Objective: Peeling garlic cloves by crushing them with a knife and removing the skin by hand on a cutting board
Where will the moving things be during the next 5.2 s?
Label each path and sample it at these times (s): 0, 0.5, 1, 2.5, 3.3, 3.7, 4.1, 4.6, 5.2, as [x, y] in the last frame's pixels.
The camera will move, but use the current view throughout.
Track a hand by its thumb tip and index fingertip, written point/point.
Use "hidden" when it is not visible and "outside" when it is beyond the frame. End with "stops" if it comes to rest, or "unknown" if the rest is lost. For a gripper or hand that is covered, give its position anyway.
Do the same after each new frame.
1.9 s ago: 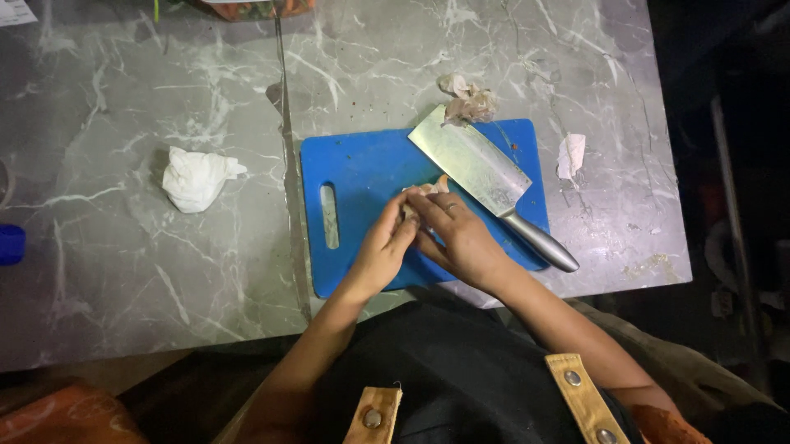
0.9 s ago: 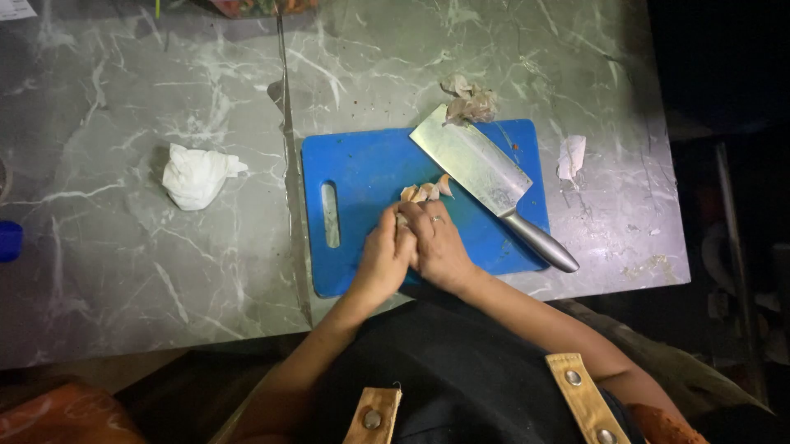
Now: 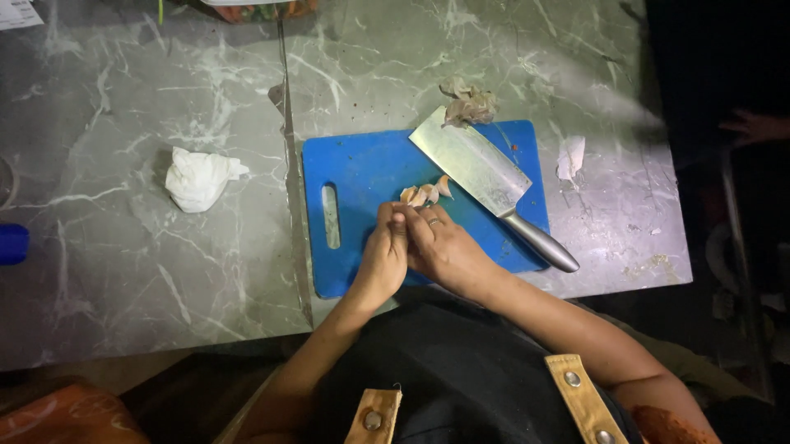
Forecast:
garlic bulb: hidden hidden [401, 213] [410, 209] [408, 211] [406, 212] [406, 216] [405, 226] [326, 195]
scrap of papery garlic skin: hidden hidden hidden hidden hidden hidden hidden [426, 211] [444, 187]
left hand: [400, 209]/[411, 209] [387, 202]/[401, 207] [382, 190]/[407, 185] [390, 196]/[401, 188] [388, 194]/[399, 198] [387, 195]/[399, 203] [390, 193]/[399, 200] [397, 198]/[408, 209] [388, 182]/[387, 171]
right hand: [399, 242]/[399, 206] [386, 244]/[389, 211] [391, 231]/[397, 204] [401, 226]/[402, 187] [403, 232]/[403, 194] [406, 224]/[399, 192] [416, 227]/[397, 194] [431, 218]/[421, 201] [438, 194]/[448, 176]

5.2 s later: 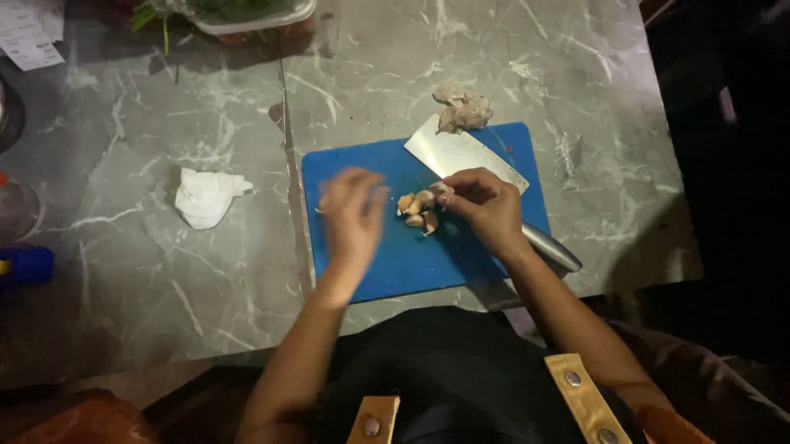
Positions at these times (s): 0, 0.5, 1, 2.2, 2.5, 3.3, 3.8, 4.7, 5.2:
steel cleaver: [472, 163] [472, 163] [472, 163] [512, 172] [523, 246] [527, 225] [537, 236] [435, 234] [430, 238]
garlic clove: [430, 222] [430, 222] [430, 222] [430, 222] [430, 222] [430, 222] [430, 222] [452, 191] [455, 191]
bunch of unpeeled garlic cloves: [416, 205] [420, 205] [424, 206] [381, 190] stops
scrap of papery garlic skin: [441, 192] [438, 196] [477, 114] hidden hidden hidden hidden hidden hidden
left hand: [385, 190]/[384, 179] [442, 204]/[436, 184] [414, 216]/[414, 187] [428, 213]/[449, 201] [440, 172]/[437, 163] [347, 182]/[350, 172] [338, 150]/[336, 142] [439, 225]/[438, 199] [435, 246]/[429, 211]
right hand: [435, 199]/[444, 182] [444, 201]/[446, 195] [481, 140]/[480, 123] [550, 243]/[542, 204] [559, 295]/[545, 267] [538, 281]/[547, 252] [547, 296]/[546, 267] [459, 277]/[476, 190] [438, 290]/[465, 181]

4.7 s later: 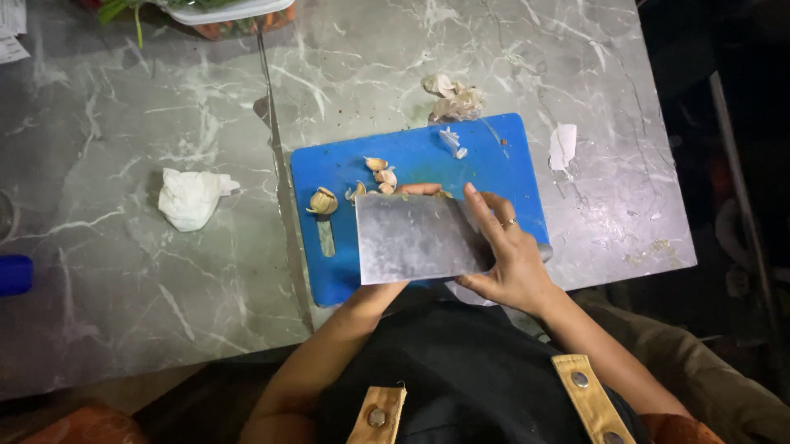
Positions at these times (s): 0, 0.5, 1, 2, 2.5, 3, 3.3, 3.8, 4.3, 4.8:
steel cleaver: [426, 238] [421, 242] [420, 216] [426, 185] [457, 155] [457, 149] [436, 161] [454, 150] [466, 143] [492, 120]
garlic clove: [442, 194] [445, 193] [446, 179] [440, 189] [432, 202] [426, 191] [420, 189] [425, 201] [413, 195] [392, 158]
left hand: [430, 223]/[428, 196] [426, 245]/[419, 208] [449, 243]/[432, 193] [442, 185]/[435, 191] [442, 185]/[440, 181] [431, 183]/[426, 189] [431, 178]/[424, 183] [426, 181]/[427, 180] [436, 180]/[426, 161] [396, 142]/[392, 130]
right hand: [451, 277]/[467, 188] [430, 291]/[455, 180] [417, 278]/[446, 168] [439, 251]/[441, 165] [471, 202]/[436, 201] [472, 188]/[444, 220] [449, 217]/[427, 180] [480, 192]/[438, 198] [497, 180]/[435, 211] [512, 149]/[463, 166]

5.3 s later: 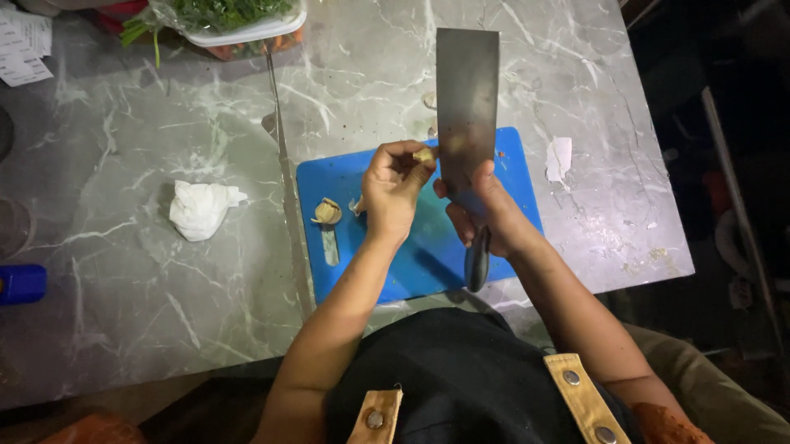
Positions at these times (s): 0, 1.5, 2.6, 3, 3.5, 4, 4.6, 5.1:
steel cleaver: [468, 133] [482, 138] [504, 136] [514, 130] [482, 149] [416, 189] [504, 128] [419, 173]
garlic clove: [423, 155] [449, 167] [448, 169] [388, 131] [420, 148] [431, 153] [424, 164] [427, 150]
left hand: [436, 160]/[420, 146] [453, 171]/[437, 162] [443, 173]/[447, 159] [387, 138]/[392, 122] [416, 149]/[412, 138] [422, 163]/[422, 151] [421, 166]/[426, 143] [422, 156]/[417, 144]
right hand: [489, 157]/[442, 178] [484, 197]/[456, 239] [539, 138]/[449, 168] [529, 145]/[469, 163] [462, 188]/[467, 128] [427, 254]/[443, 156] [494, 142]/[512, 107] [429, 237]/[442, 148]

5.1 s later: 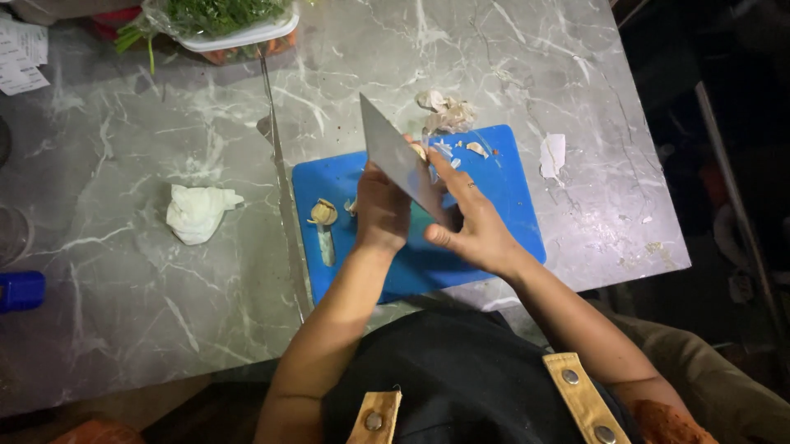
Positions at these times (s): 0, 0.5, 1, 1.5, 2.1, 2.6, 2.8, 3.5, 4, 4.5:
steel cleaver: [410, 173] [413, 173] [446, 135] [463, 150] [402, 190] [405, 195] [407, 187] [408, 187] [452, 160] [468, 145]
garlic clove: [418, 150] [424, 153] [435, 175] [415, 164] [421, 157] [419, 159] [424, 152] [425, 163] [421, 164] [418, 162]
left hand: [413, 156]/[409, 144] [425, 163]/[407, 159] [437, 180]/[431, 152] [419, 163]/[416, 147] [423, 171]/[419, 155] [431, 172]/[426, 151] [432, 175]/[429, 153] [441, 176]/[436, 147] [424, 168]/[421, 145] [425, 172]/[409, 145]
right hand: [421, 237]/[433, 148] [425, 235]/[436, 150] [463, 189]/[456, 141] [454, 192]/[462, 137] [413, 251]/[433, 159] [411, 256]/[433, 160] [416, 251]/[435, 158] [422, 249]/[436, 164] [463, 215]/[451, 158] [473, 181]/[468, 137]

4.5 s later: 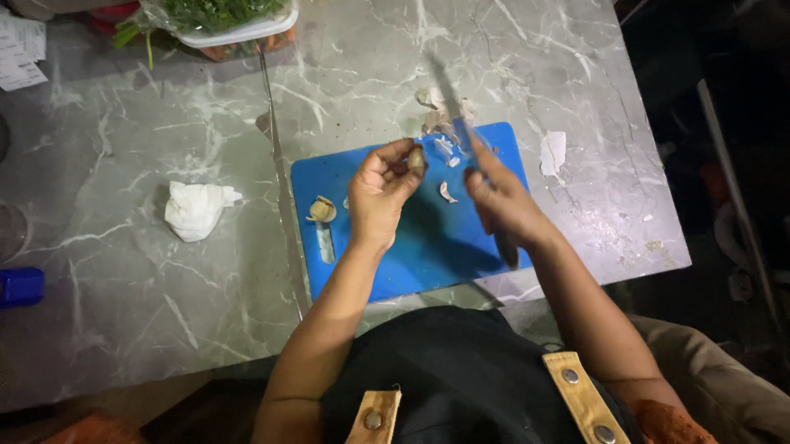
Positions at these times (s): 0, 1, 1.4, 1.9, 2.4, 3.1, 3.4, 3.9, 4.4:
steel cleaver: [467, 142] [447, 144] [462, 136] [471, 133] [405, 187] [402, 184] [408, 161] [465, 144] [458, 143]
garlic clove: [416, 159] [409, 164] [427, 238] stops
garlic clove: [367, 172] [367, 172] [367, 172] [373, 170] [424, 161] [424, 168] [424, 171] stops
left hand: [423, 169]/[407, 142] [415, 166]/[416, 148] [426, 229]/[430, 220] [371, 176]/[375, 166] [421, 172]/[416, 175] [432, 196]/[422, 183] [429, 193]/[419, 183] [425, 177]/[423, 158] [427, 167]/[431, 160]
right hand: [471, 178]/[467, 134] [461, 188]/[438, 161] [468, 153]/[465, 138] [482, 152]/[464, 166] [426, 247]/[443, 151] [409, 256]/[430, 156] [417, 229]/[429, 161] [504, 158]/[442, 202] [495, 155]/[427, 199]

